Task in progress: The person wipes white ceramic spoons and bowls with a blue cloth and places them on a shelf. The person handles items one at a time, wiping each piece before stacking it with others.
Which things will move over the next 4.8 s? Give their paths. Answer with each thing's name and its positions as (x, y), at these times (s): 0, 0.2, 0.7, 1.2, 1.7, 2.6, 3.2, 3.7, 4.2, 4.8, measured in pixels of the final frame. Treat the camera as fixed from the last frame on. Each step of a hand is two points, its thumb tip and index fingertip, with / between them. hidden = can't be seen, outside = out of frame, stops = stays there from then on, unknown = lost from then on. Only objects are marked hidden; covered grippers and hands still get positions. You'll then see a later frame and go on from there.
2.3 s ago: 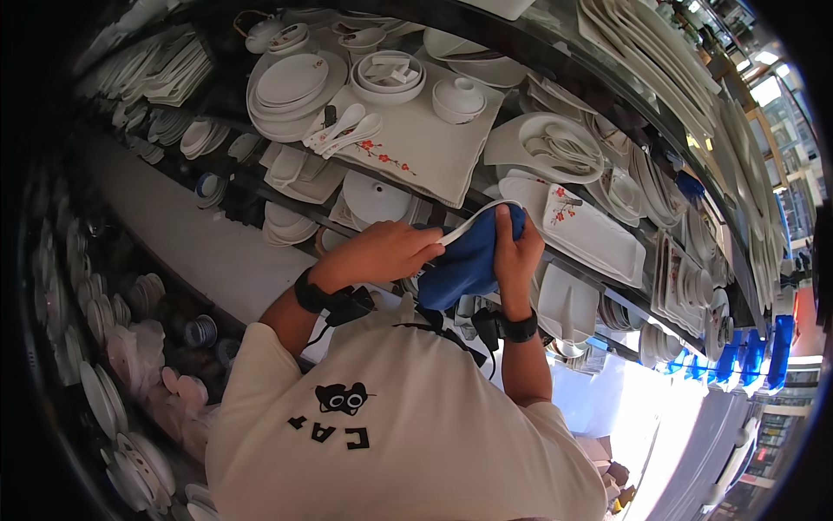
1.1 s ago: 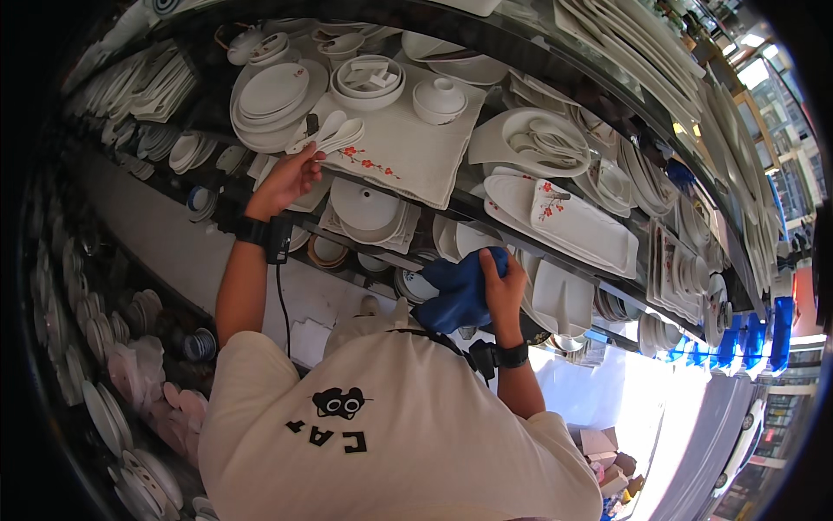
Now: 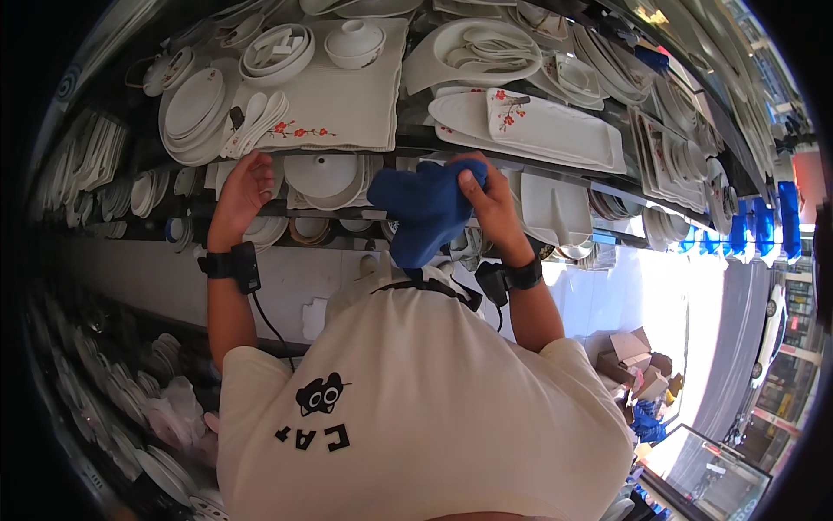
blue cloth: (423, 208) (424, 199) (457, 211) (440, 184) (406, 185) (424, 171) (436, 178) (460, 192) (438, 179) (419, 180)
left hand: (258, 157)/(272, 163) (366, 186)/(369, 166) (393, 228)/(398, 193) (347, 162)/(344, 131) (281, 88)/(284, 73) (300, 119)/(293, 96) (328, 120)/(316, 102) (464, 191)/(453, 153) (410, 152)/(408, 132) (340, 179)/(345, 151)
right hand: (459, 176)/(454, 173) (462, 177)/(451, 164) (508, 192)/(502, 165) (527, 196)/(541, 183) (504, 243)/(510, 224) (537, 230)/(543, 213) (547, 210)/(552, 195) (474, 153)/(475, 143) (491, 171)/(500, 134) (475, 196)/(479, 168)

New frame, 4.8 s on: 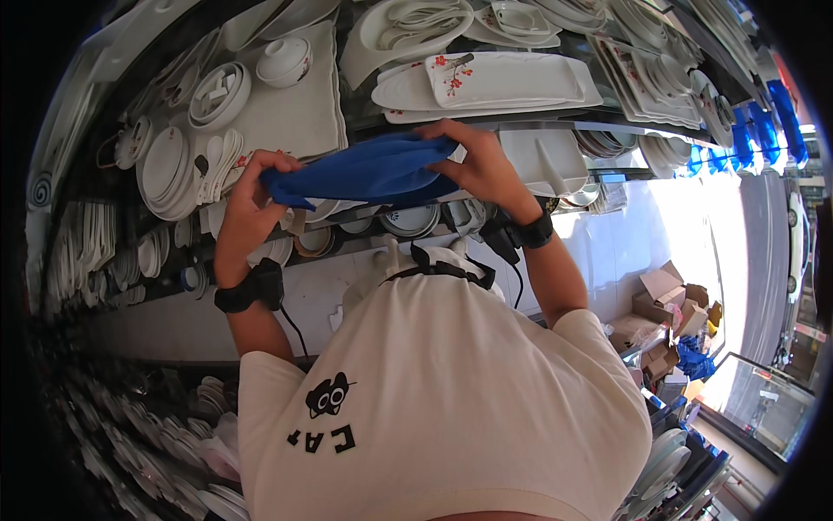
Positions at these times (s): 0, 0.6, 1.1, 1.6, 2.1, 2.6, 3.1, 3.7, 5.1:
blue cloth: (364, 171) (391, 195) (394, 186) (403, 194) (424, 185) (406, 144) (431, 140) (449, 193) (307, 219)
left hand: (289, 196)/(282, 169) (381, 184)/(376, 151) (346, 157)/(338, 143) (366, 157)/(356, 139) (341, 146)/(337, 118) (331, 133)/(335, 113) (372, 176)/(351, 132) (395, 168)/(370, 131) (269, 210)/(286, 199)
right hand: (432, 168)/(425, 139) (398, 184)/(399, 139) (446, 180)/(447, 168) (422, 212)/(411, 151) (526, 130)/(474, 124) (504, 124)/(437, 122) (451, 166)/(455, 124) (536, 151)/(464, 125) (414, 20)/(417, 7)

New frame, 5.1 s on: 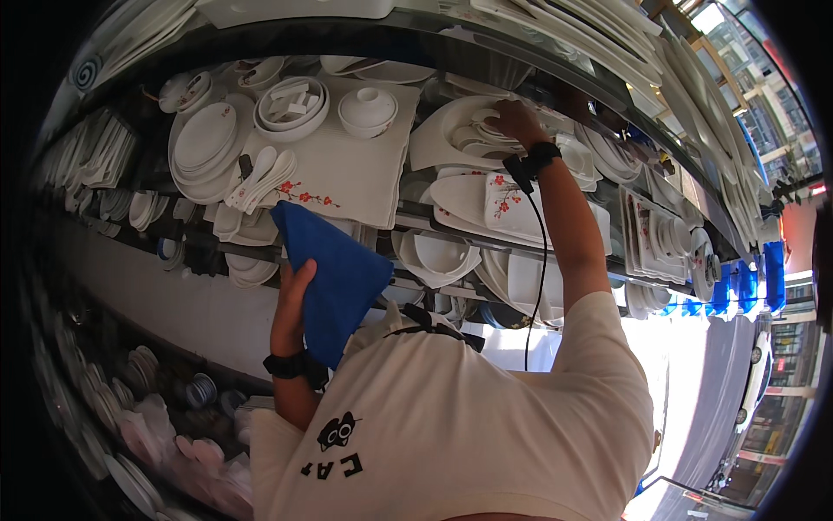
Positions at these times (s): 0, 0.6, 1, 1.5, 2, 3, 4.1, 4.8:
blue cloth: (336, 280) (333, 243) (320, 261) (295, 259) (326, 295) (339, 324) (258, 308) (257, 306)
white ceramic spoon: hidden (353, 164) (283, 226) (254, 222) (298, 239) (349, 286) (295, 193) (286, 187)
left hand: (308, 259)/(318, 249) (316, 233)/(302, 199) (309, 241)/(298, 202) (289, 254)/(291, 220) (318, 271)/(328, 230) (341, 302)/(315, 254) (252, 292)/(234, 253) (247, 290)/(232, 256)
right hand: (485, 122)/(493, 109) (389, 177)/(397, 146) (317, 222)/(323, 184) (306, 204)/(308, 194) (375, 184)/(360, 199) (351, 257)/(354, 247) (335, 163)/(331, 157) (321, 165)/(321, 154)

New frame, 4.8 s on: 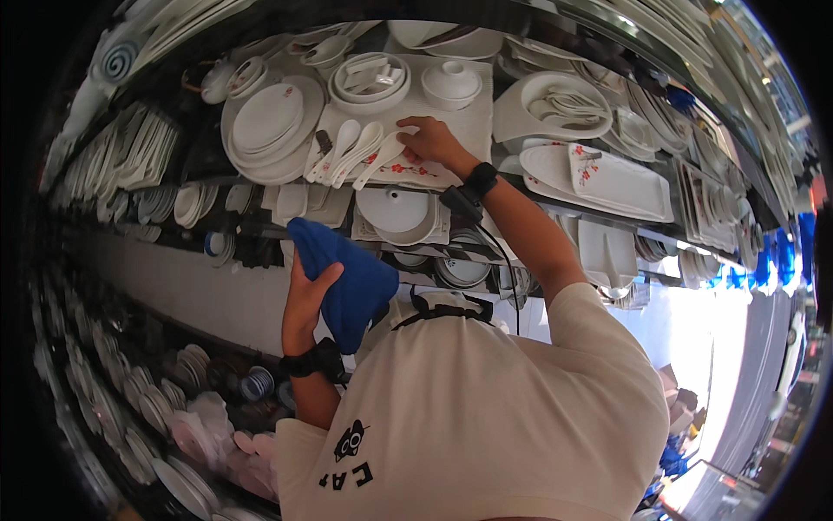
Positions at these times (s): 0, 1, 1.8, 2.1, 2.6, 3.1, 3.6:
blue cloth: (349, 283) (358, 289) (389, 250) (387, 256) (412, 278) (408, 280) (397, 254)
white ceramic spoon: hidden hidden (385, 194) (380, 200) (387, 207) (386, 216) (419, 206)
left hand: (339, 266)/(316, 234) (347, 291)/(325, 245) (372, 227)/(350, 193) (380, 227)/(359, 193) (410, 244)/(389, 203) (408, 235)/(393, 200) (380, 225)/(362, 193)
right hand: (404, 138)/(401, 128) (576, 97)/(576, 92) (414, 220)/(406, 185) (402, 226)/(389, 185) (385, 218)/(381, 189) (388, 226)/(371, 204) (427, 209)/(419, 189)

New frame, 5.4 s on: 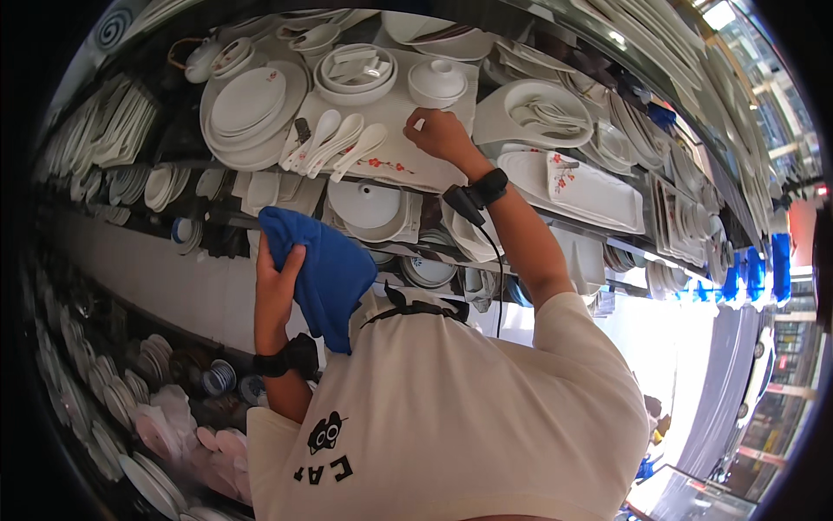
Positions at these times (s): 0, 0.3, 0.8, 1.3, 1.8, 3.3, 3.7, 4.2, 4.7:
blue cloth: (325, 271) (331, 270) (365, 281) (373, 281) (354, 230) (292, 201) (301, 211) (318, 230) (328, 225)
white ceramic spoon: hidden hidden hidden (595, 129) (515, 173) (211, 243) (198, 253) (215, 232) (240, 223)
left hand: (302, 244)/(283, 218) (305, 243)/(289, 219) (338, 254)/(318, 226) (341, 254)/(326, 229) (294, 193)/(303, 171) (307, 205)/(289, 165) (315, 224)/(303, 174) (325, 242)/(333, 218) (343, 237)/(345, 194)
right hand: (408, 132)/(413, 128) (543, 116)/(541, 112) (579, 118)/(579, 117) (581, 108)/(577, 101) (484, 186)/(484, 174) (342, 249)/(347, 241) (343, 228)/(349, 213) (347, 220)/(355, 224) (353, 222)/(364, 234)

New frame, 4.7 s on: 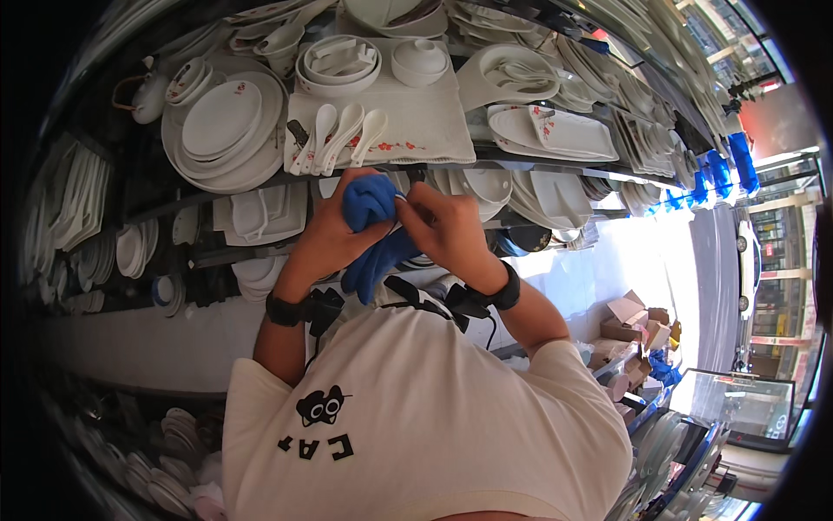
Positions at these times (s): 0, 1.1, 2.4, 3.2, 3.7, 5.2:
blue cloth: (371, 215) (336, 266) (436, 221) (448, 167) (459, 166) (471, 148)
white ceramic spoon: (400, 198) (357, 129) (518, 97) stops
white ceramic spoon: hidden hidden (522, 74) (466, 140) (468, 138) (480, 123)
left hand: (391, 223)/(380, 180) (338, 265)/(321, 223) (438, 224)/(427, 198) (434, 148)/(410, 118) (462, 159)/(440, 138) (462, 142)/(459, 123)
right hand: (401, 204)/(414, 213) (375, 117)/(395, 130) (539, 81)/(541, 76) (499, 165)/(497, 174) (498, 168)/(504, 170) (504, 165)/(503, 161)

